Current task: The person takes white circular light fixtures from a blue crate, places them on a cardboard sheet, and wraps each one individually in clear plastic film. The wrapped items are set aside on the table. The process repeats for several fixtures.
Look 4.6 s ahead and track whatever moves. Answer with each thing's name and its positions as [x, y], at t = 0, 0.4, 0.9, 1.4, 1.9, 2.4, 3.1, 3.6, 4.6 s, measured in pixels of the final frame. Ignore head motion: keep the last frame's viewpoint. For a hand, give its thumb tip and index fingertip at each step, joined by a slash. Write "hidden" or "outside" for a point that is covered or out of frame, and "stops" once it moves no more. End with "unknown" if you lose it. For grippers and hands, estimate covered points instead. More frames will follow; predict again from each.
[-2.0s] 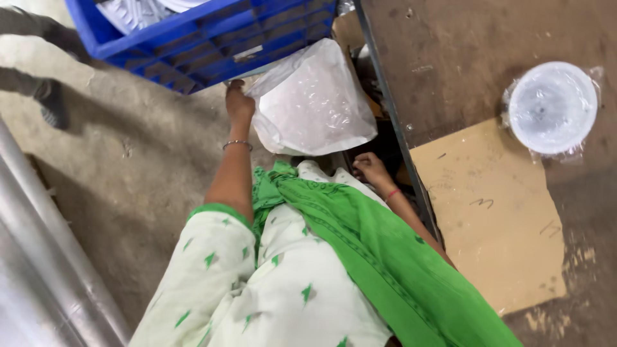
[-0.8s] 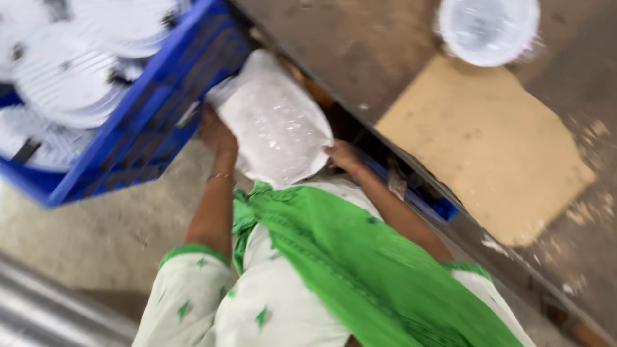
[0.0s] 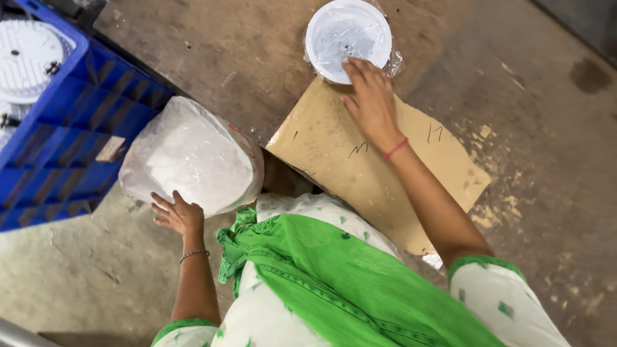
plastic-wrapped white round light fixture: [348, 42] [396, 16] [425, 69] [423, 70] [512, 82] [605, 185] hidden hidden hidden
white round light fixture: [23, 58] [23, 58] [23, 58] [23, 58] [23, 58] [23, 58] [23, 58] [23, 58] [44, 63]
left hand: [190, 207]/[175, 190] [214, 209]/[197, 197] [221, 183]/[211, 172] [226, 180]/[218, 170] [224, 183]/[215, 173] [213, 184]/[203, 174] [228, 201]/[219, 194] [165, 161]/[161, 151] [16, 49]/[0, 63]
right hand: [345, 98]/[347, 67] [435, 29]/[432, 20] [460, 96]/[458, 89] [456, 99]/[454, 93] [531, 112]/[526, 105] [564, 192]/[577, 185] [308, 120]/[301, 109] [305, 116]/[299, 110] [309, 115]/[302, 114]

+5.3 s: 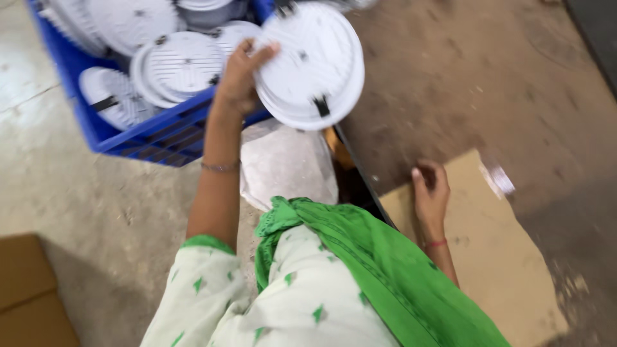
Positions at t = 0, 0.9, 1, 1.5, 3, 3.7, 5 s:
white round light fixture: [308, 60] [460, 224] [467, 234] [476, 248] [550, 268] stops
white round light fixture: [313, 82] [458, 208] [460, 208] [469, 212] [501, 231] [491, 226] [500, 191]
left hand: [270, 52]/[263, 44] [442, 178]/[439, 169] [440, 172]/[439, 167] [431, 161]/[439, 168] [429, 236]/[448, 240] [431, 235]/[450, 240] [465, 154]/[465, 140]
right hand: [415, 171]/[419, 163] [489, 257]/[490, 248] [502, 268]/[495, 259] [517, 285]/[506, 271] [482, 272]/[485, 266] stops

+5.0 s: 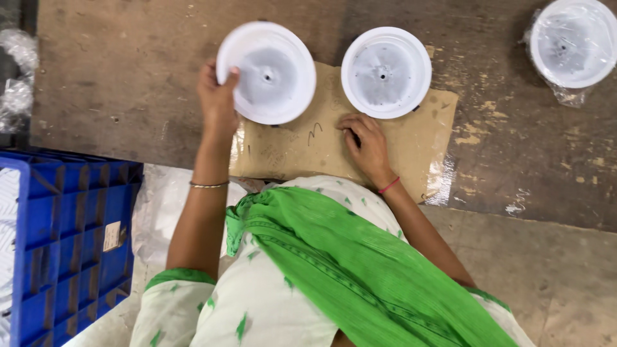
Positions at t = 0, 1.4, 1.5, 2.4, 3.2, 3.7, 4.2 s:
white round light fixture: [386, 72] [403, 41] [408, 43] [406, 52] stops
white round light fixture: [266, 73] [288, 67] [284, 71] stops
left hand: [237, 66]/[227, 55] [295, 88]/[282, 76] [292, 101]/[276, 92] [244, 208]/[250, 192] [283, 170]/[288, 151] [217, 208]/[214, 206] [168, 207]/[148, 207]
right hand: [347, 132]/[342, 126] [386, 74]/[392, 59] [393, 77]/[399, 59] [320, 144]/[316, 141] [306, 136]/[303, 133] [265, 165]/[265, 161] [250, 170]/[249, 169]

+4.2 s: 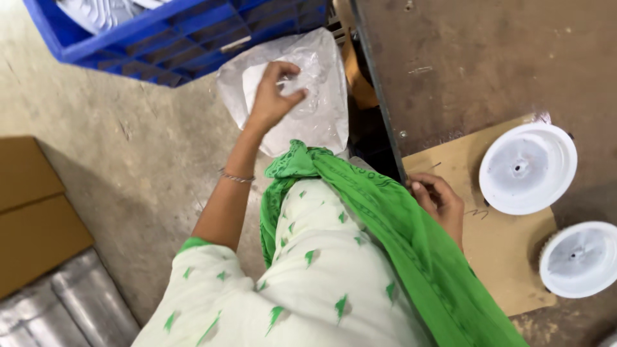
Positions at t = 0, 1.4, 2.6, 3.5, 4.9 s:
white round light fixture: [527, 169] [527, 169] [527, 169] [531, 173] [493, 216]
clear plastic sleeve: [301, 92] [449, 161] [418, 146] [452, 89] [518, 178]
left hand: [305, 93]/[294, 72] [415, 111]/[401, 94] [425, 78]/[417, 68] [468, 140]/[502, 121] [504, 257]/[524, 259]
right hand: [416, 183]/[411, 177] [424, 208]/[497, 156] [392, 201]/[442, 159] [480, 196]/[496, 181] [488, 245]/[492, 238]

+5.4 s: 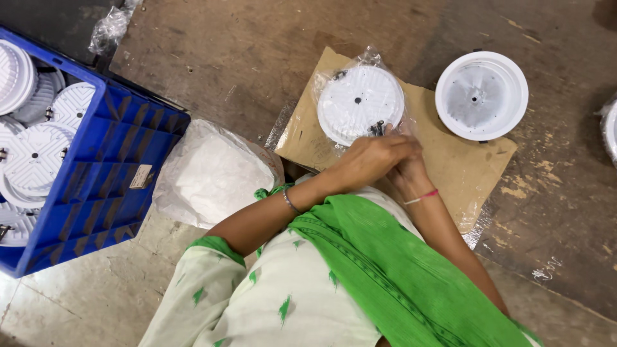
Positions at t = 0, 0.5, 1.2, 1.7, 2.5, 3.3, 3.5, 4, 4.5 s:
white round light fixture: [360, 104] [358, 104] [359, 104] [363, 157] [367, 156] [374, 155] [374, 156] [374, 160] [375, 166]
clear plastic sleeve: [362, 104] [366, 111] [368, 104] [371, 129] [381, 123] [380, 124] [380, 125] [377, 132] [385, 149]
left hand: [399, 158]/[415, 149] [325, 150]/[328, 105] [349, 116]/[360, 108] [298, 71]/[315, 73] [370, 135]/[372, 122] [382, 113]/[381, 109] [377, 110]/[379, 107] [373, 110]/[373, 106] [379, 123]/[393, 114]
right hand: [400, 128]/[389, 127] [369, 155]/[410, 115] [426, 163]/[432, 148] [379, 148]/[384, 124] [548, 74]/[534, 72] [399, 130]/[394, 123] [396, 127]/[391, 115] [393, 129]/[393, 123] [392, 134]/[387, 120]

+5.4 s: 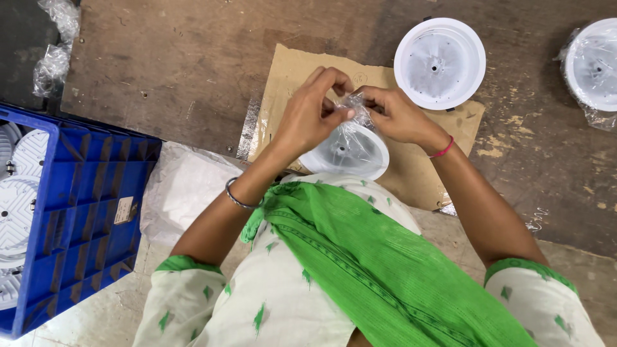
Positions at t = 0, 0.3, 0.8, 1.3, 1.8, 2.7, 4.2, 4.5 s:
plastic-wrapped white round light fixture: [593, 66] [593, 66] [593, 66] [593, 66] [593, 66] [593, 66] outside outside
white round light fixture: [344, 150] [344, 150] [350, 149] [348, 149] [365, 144] [423, 131] [364, 128] [350, 130]
clear plastic sleeve: [351, 133] [351, 137] [356, 139] [348, 144] [367, 141] [424, 129] [366, 125] [351, 127]
left hand: [349, 110]/[345, 91] [337, 114]/[348, 113] [358, 131]/[349, 116] [348, 125]/[339, 105] [356, 115]/[367, 107] [400, 143]/[400, 118] [343, 141]/[340, 121] [330, 143]/[326, 123]
right hand: [366, 114]/[351, 104] [367, 112]/[351, 103] [365, 108]/[354, 102] [353, 135]/[351, 103] [395, 123]/[383, 107] [548, 90]/[579, 72] outside outside

